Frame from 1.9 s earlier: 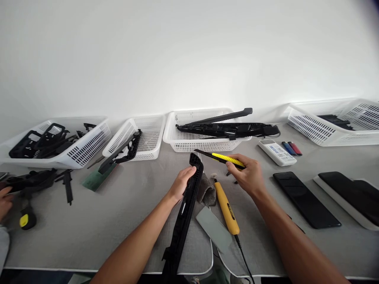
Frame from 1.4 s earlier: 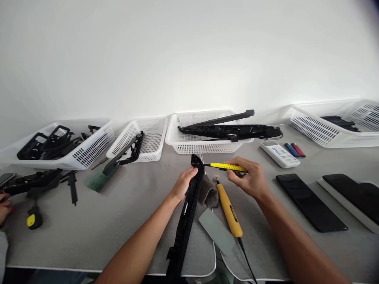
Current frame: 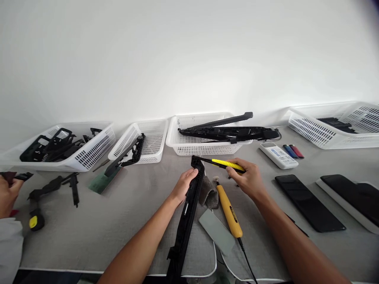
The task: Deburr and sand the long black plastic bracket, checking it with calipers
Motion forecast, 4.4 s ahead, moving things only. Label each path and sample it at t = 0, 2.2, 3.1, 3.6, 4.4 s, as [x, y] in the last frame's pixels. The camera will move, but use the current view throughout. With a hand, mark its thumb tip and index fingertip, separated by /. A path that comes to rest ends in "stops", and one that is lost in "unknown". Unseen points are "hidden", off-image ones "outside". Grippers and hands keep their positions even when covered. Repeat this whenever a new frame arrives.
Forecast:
long black plastic bracket: [187, 215] hidden [191, 181] [192, 181] [188, 175]
yellow and black utility knife: [223, 163] [216, 174] [216, 171] [216, 171] [215, 178]
right hand: [227, 166]/[225, 166] [220, 177]/[218, 176] [215, 173]/[212, 174] [215, 171]/[212, 174] [215, 177]/[212, 179]

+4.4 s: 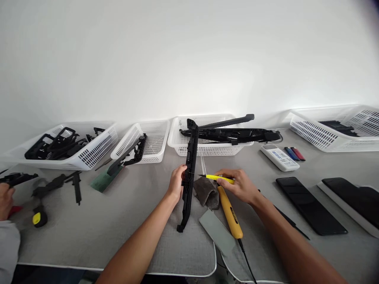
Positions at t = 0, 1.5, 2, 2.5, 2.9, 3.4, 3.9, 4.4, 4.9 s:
long black plastic bracket: [189, 175] [188, 165] [187, 161] [183, 160] [188, 160] [195, 164] [191, 164] [190, 162] [187, 161]
left hand: [188, 166]/[188, 170] [182, 161]/[193, 175] [190, 164]/[199, 165] [189, 164]/[194, 164] [186, 162]/[195, 159] [190, 161]/[203, 162] [187, 159]/[198, 161] [185, 159]/[195, 166] [181, 157]/[191, 165]

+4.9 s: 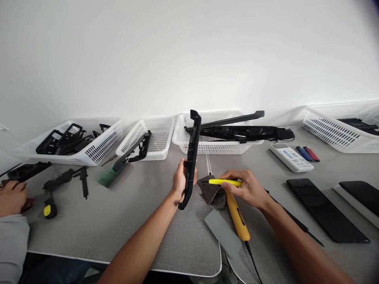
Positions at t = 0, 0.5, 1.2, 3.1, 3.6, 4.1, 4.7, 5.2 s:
long black plastic bracket: [192, 159] [188, 158] [184, 158] hidden hidden [193, 160] stops
yellow and black utility knife: [220, 182] [219, 186] [219, 189] [219, 184] [220, 179] [222, 174] [224, 177] [222, 181]
left hand: [185, 154]/[196, 163] [182, 154]/[194, 161] [176, 155]/[188, 161] unknown
right hand: [219, 181]/[218, 185] [218, 187]/[217, 190] [217, 190]/[217, 192] [217, 185]/[217, 189] [220, 180]/[220, 185] [223, 178]/[221, 175] [223, 178]/[221, 179] [220, 180]/[220, 184]

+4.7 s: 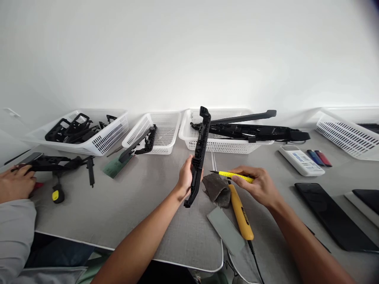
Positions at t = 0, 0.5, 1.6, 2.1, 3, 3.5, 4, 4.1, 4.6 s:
long black plastic bracket: [200, 156] [197, 155] [189, 153] [189, 153] [191, 153] [191, 153] [192, 154] [194, 154] [199, 158]
yellow and black utility knife: [230, 175] [228, 179] [227, 188] [224, 191] [224, 190] [224, 188] [224, 181] [225, 179] [228, 176]
left hand: [193, 152]/[198, 166] [191, 151]/[196, 164] [183, 149]/[189, 161] [182, 148]/[188, 161] [184, 148]/[188, 163] [185, 148]/[189, 164] [187, 149]/[190, 163] [188, 150]/[192, 163] [193, 153]/[197, 165]
right hand: [230, 175]/[227, 177] [227, 178]/[225, 182] [224, 188]/[222, 190] [222, 191]/[220, 192] [222, 190]/[220, 191] [222, 188]/[220, 189] [224, 181]/[222, 185] [224, 180]/[222, 183] [227, 177]/[226, 179]

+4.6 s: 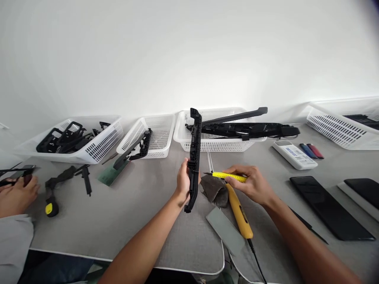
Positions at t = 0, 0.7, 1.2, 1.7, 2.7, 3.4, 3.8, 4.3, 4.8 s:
long black plastic bracket: [194, 160] [197, 161] [194, 158] [191, 156] [197, 167] [199, 167] [199, 168] [202, 174] [201, 175]
yellow and black utility knife: [224, 176] [222, 171] [220, 170] [223, 167] [226, 173] [229, 170] [231, 164] [233, 165] [234, 166]
left hand: [188, 155]/[193, 167] [189, 157]/[196, 165] [191, 159]/[197, 165] [192, 158]/[196, 161] [195, 161]/[205, 161] [198, 164]/[205, 162] [199, 167]/[202, 168] [205, 166]/[207, 173] [205, 166]/[204, 175]
right hand: [223, 177]/[223, 179] [224, 172]/[219, 177] [224, 169]/[223, 181] [225, 168]/[224, 177] [227, 172]/[226, 181] [229, 168]/[228, 175] [231, 166]/[228, 171] [233, 166]/[231, 172] [235, 165]/[233, 172]

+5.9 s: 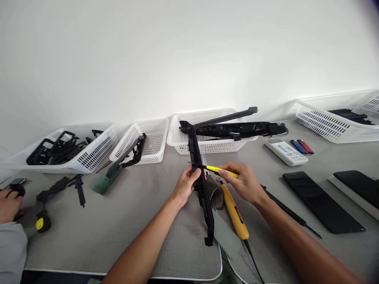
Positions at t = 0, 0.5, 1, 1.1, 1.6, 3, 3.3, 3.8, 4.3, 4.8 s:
long black plastic bracket: [200, 181] [200, 180] [197, 185] [196, 186] [196, 190] [192, 203] stops
yellow and black utility knife: [217, 170] [222, 166] [220, 170] [221, 169] [222, 169] [222, 170] [222, 168] [224, 167] [218, 169] [224, 166]

